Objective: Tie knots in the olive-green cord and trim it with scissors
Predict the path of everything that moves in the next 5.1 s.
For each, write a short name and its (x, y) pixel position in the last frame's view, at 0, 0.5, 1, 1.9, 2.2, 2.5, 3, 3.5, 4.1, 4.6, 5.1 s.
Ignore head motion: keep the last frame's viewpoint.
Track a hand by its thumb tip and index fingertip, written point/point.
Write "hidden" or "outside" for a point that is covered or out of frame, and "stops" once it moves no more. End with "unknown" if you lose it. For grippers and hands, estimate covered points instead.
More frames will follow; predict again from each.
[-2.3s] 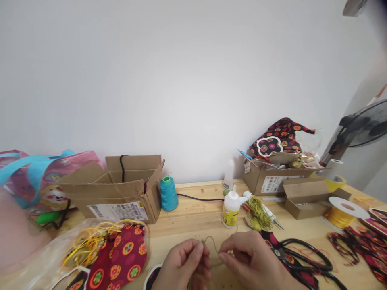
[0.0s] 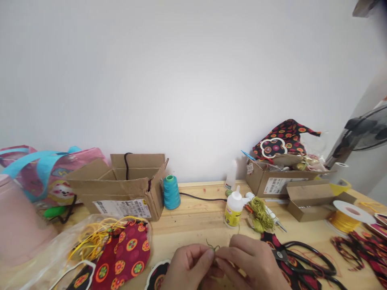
olive-green cord: (215, 249) (217, 252) (215, 254) (215, 256) (216, 255) (215, 252) (214, 251) (214, 250) (214, 253) (219, 262) (211, 251)
left hand: (220, 248)/(223, 267) (221, 250)/(225, 273) (221, 254)/(225, 275) (215, 259)/(221, 275) (216, 256)/(220, 281) (213, 252)/(214, 278) (212, 250)/(213, 274) (211, 249)/(214, 271) (212, 253)/(215, 271) (217, 259)/(211, 288) (214, 245)/(211, 268)
right hand: (222, 257)/(216, 259) (221, 255)/(216, 250) (220, 258)/(213, 262) (222, 255)/(214, 262) (220, 255)/(214, 253) (225, 252)/(221, 257) (226, 256)/(223, 262) (224, 266)/(223, 266) (222, 267)/(222, 273) (219, 253)/(220, 264) (215, 262)/(215, 271)

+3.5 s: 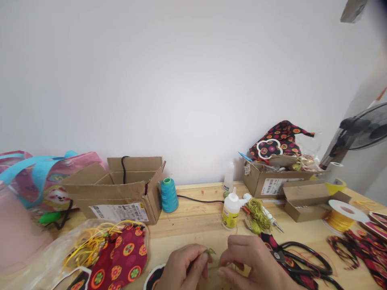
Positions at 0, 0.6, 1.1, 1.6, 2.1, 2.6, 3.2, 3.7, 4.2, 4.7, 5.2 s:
olive-green cord: (211, 253) (211, 256) (216, 264) (208, 254) (206, 250) (209, 251) (210, 249) (210, 248) (212, 250) (206, 246) (207, 247)
left hand: (207, 252)/(211, 274) (209, 255)/(212, 274) (213, 262)/outside (210, 248)/(208, 271) (210, 246)/(208, 270) (209, 245)/(209, 267) (206, 249)/(209, 263) (205, 250)/(208, 263) (208, 248)/(211, 260) (210, 247)/(210, 266) (206, 246)/(205, 270)
right hand: (220, 269)/(220, 269) (219, 270)/(219, 275) (216, 256)/(217, 267) (212, 264)/(212, 274) (213, 271)/(215, 280) (216, 265)/(212, 250) (221, 242)/(220, 248) (220, 237)/(219, 241) (232, 230)/(228, 231) (208, 276)/(201, 259) (213, 260)/(215, 268)

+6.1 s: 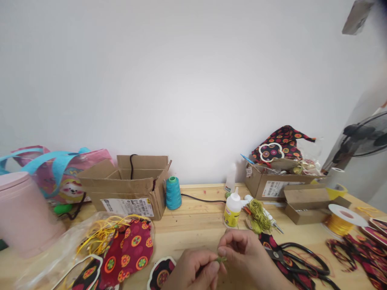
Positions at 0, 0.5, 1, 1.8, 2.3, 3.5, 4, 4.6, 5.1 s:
olive-green cord: (220, 259) (213, 250) (214, 250) (213, 248) (214, 250) (221, 262) (217, 250) (217, 252) (216, 249)
left hand: (220, 260)/(224, 283) (215, 247)/(212, 269) (211, 244)/(204, 269) (209, 241)/(205, 264) (210, 246)/(206, 269) unknown
right hand: (216, 249)/(221, 256) (215, 253)/(216, 263) (215, 253)/(215, 262) (219, 246)/(222, 255) (216, 247)/(221, 256) (215, 247)/(221, 255) (225, 245)/(229, 256) (224, 241)/(227, 252) (228, 236)/(224, 241)

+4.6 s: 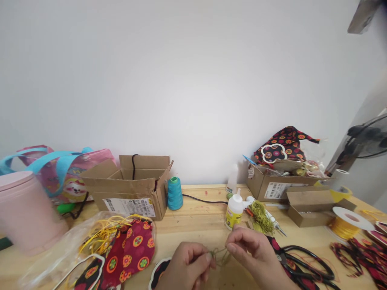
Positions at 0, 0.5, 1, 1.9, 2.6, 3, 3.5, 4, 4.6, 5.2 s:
left hand: (216, 248)/(213, 268) (212, 241)/(213, 259) (216, 246)/(214, 264) (218, 252)/(212, 279) (215, 249)/(211, 266) (214, 248)/(211, 265) (212, 246)/(213, 265) (214, 247)/(216, 265) (219, 267)/(223, 283) (214, 251)/(212, 274)
right hand: (226, 242)/(229, 254) (230, 238)/(226, 242) (216, 265)/(212, 249) (220, 257)/(218, 266) (226, 253)/(224, 255) (218, 259)/(215, 266) (215, 259)/(222, 268) (224, 256)/(223, 265) (219, 256)/(220, 268) (222, 252)/(222, 263)

